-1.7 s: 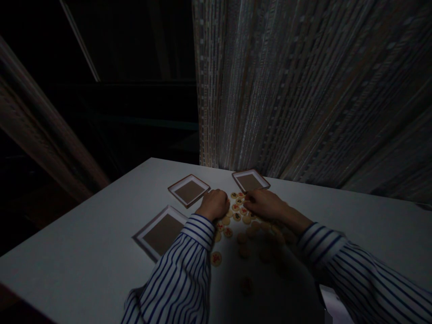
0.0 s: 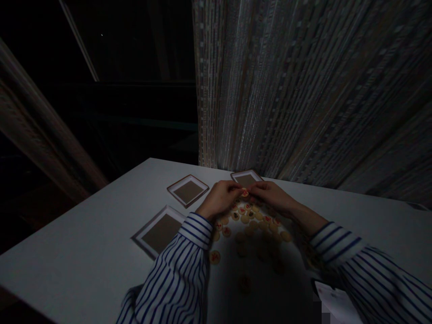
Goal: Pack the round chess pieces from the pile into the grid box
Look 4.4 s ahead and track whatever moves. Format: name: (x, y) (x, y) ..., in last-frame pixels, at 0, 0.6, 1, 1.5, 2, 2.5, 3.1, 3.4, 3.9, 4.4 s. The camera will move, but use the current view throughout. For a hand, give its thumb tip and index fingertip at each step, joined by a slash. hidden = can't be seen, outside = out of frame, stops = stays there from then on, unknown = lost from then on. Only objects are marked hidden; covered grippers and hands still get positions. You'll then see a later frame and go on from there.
round wooden chess piece with red character: (245, 193) (242, 197) (241, 214) (237, 225) (254, 226) hidden hidden hidden hidden hidden
left hand: (243, 190)/(244, 190) (238, 192)/(239, 195) (232, 190)/(231, 186) (231, 190)/(231, 188) (236, 192)/(237, 191) (248, 190)/(249, 192) (252, 196)/(251, 197) (254, 197)/(254, 197) (260, 199)/(260, 197) (270, 202)/(267, 194)
right hand: (246, 190)/(244, 194) (241, 199)/(239, 197) (242, 217)/(240, 215) (240, 229)/(239, 229) (270, 205)/(263, 204) (279, 204)/(274, 206) (268, 205)/(269, 202) (270, 205)/(269, 203) (271, 197)/(268, 200) (274, 195)/(271, 199)

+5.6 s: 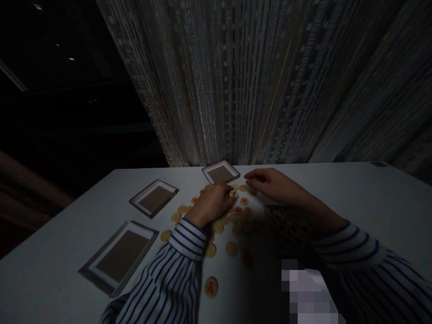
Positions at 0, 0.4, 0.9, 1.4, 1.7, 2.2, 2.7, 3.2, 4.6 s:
round wooden chess piece with black character: hidden hidden hidden hidden hidden hidden (229, 193) (228, 181) (245, 185)
left hand: (234, 197)/(234, 198) (237, 201)/(231, 203) (236, 203)/(234, 204) (224, 204)/(227, 200) (226, 202)/(227, 206) (228, 201)/(229, 201) (231, 196)/(229, 196) (229, 183)/(232, 182) (230, 185)/(232, 188)
right hand: (248, 182)/(242, 181) (251, 181)/(244, 179) (250, 183)/(241, 181) (246, 185)/(238, 182) (243, 187)/(235, 182) (242, 189)/(234, 184) (243, 187)/(236, 182) (243, 185)/(236, 181) (247, 188)/(245, 183)

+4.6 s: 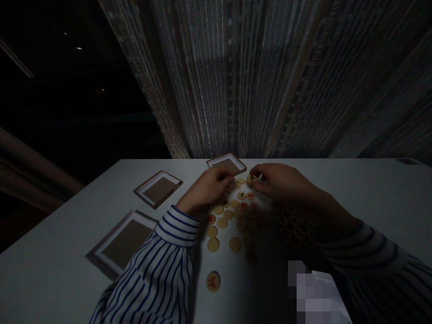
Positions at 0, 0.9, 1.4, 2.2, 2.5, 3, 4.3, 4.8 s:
round wooden chess piece with black character: (251, 179) (259, 194) hidden hidden hidden hidden hidden hidden
round wooden chess piece with black character: hidden hidden hidden (235, 185) (237, 179) (234, 173) (240, 174) (254, 193)
left hand: (234, 179)/(237, 182) (234, 203)/(239, 199) (234, 205)/(237, 207) (237, 189)/(241, 184) (236, 180)/(241, 177) (234, 173)/(239, 168) (238, 170)/(237, 172) (231, 183)/(233, 186)
right hand: (253, 183)/(250, 177) (262, 194)/(263, 194) (261, 192)/(259, 186) (258, 187)/(257, 182) (257, 186)/(255, 181) (255, 183)/(253, 178) (242, 178)/(238, 173) (255, 194)/(251, 190)

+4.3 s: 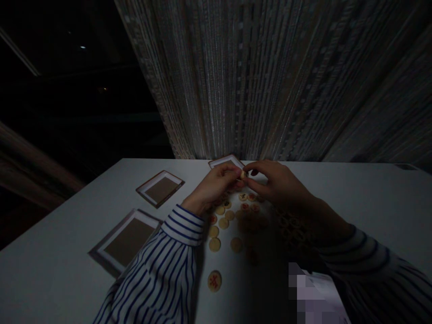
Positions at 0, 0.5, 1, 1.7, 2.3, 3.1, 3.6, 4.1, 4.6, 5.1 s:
round wooden chess piece with black character: (244, 176) (256, 194) (261, 203) hidden hidden hidden hidden hidden hidden hidden
round wooden chess piece with black character: hidden hidden hidden hidden hidden (233, 200) (233, 188) (234, 187) (242, 185) (240, 185)
left hand: (242, 172)/(241, 173) (234, 184)/(236, 187) (230, 203)/(232, 206) (228, 211)/(227, 215) (229, 217)/(229, 218) (233, 204)/(233, 207) (232, 191)/(239, 186) (233, 187)/(239, 182) (239, 185)/(246, 176) (241, 189)/(249, 179)
right hand: (246, 179)/(242, 174) (257, 196)/(253, 192) (265, 207)/(260, 205) (262, 210)/(262, 208) (258, 206)/(258, 201) (254, 195)/(253, 192) (253, 191)/(253, 190) (251, 189)/(250, 190) (240, 194)/(239, 179) (244, 192)/(239, 180)

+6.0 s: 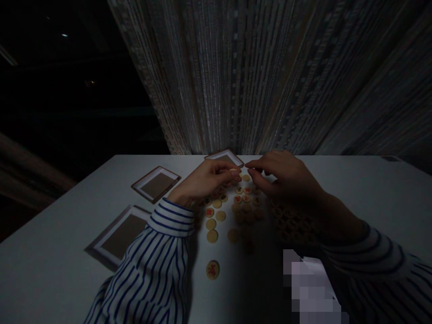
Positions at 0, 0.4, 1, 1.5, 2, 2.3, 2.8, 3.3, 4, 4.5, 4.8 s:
round wooden chess piece with black character: (236, 172) (237, 173) (245, 170) (263, 169) (290, 174) (307, 171) (312, 168) (304, 184) (302, 200) hidden hidden
left hand: (241, 174)/(244, 178) (241, 171)/(247, 169) (248, 169)/(252, 166) (266, 168)/(266, 164) (290, 174)/(286, 169) (307, 172)/(303, 167) (309, 168)/(308, 163) (290, 181)/(294, 180) (278, 195)/(277, 201) (272, 196)/(275, 200) (271, 196)/(273, 200)
right hand: (252, 172)/(245, 171) (254, 170)/(247, 168) (249, 178)/(241, 166) (265, 180)/(257, 165) (293, 185)/(284, 169) (309, 182)/(301, 167) (315, 176)/(305, 165) (307, 189)/(299, 183) (309, 204)/(306, 204) stops

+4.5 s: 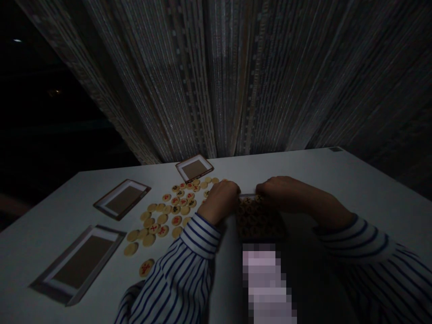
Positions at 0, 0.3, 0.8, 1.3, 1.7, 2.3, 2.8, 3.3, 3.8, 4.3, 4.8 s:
right hand: (265, 198)/(264, 199) (264, 198)/(264, 199) (264, 198)/(264, 199) (264, 198)/(263, 200) (264, 198)/(263, 200) (264, 199)/(261, 201) (264, 200)/(262, 202) (264, 199)/(261, 201) (261, 199)/(256, 202) stops

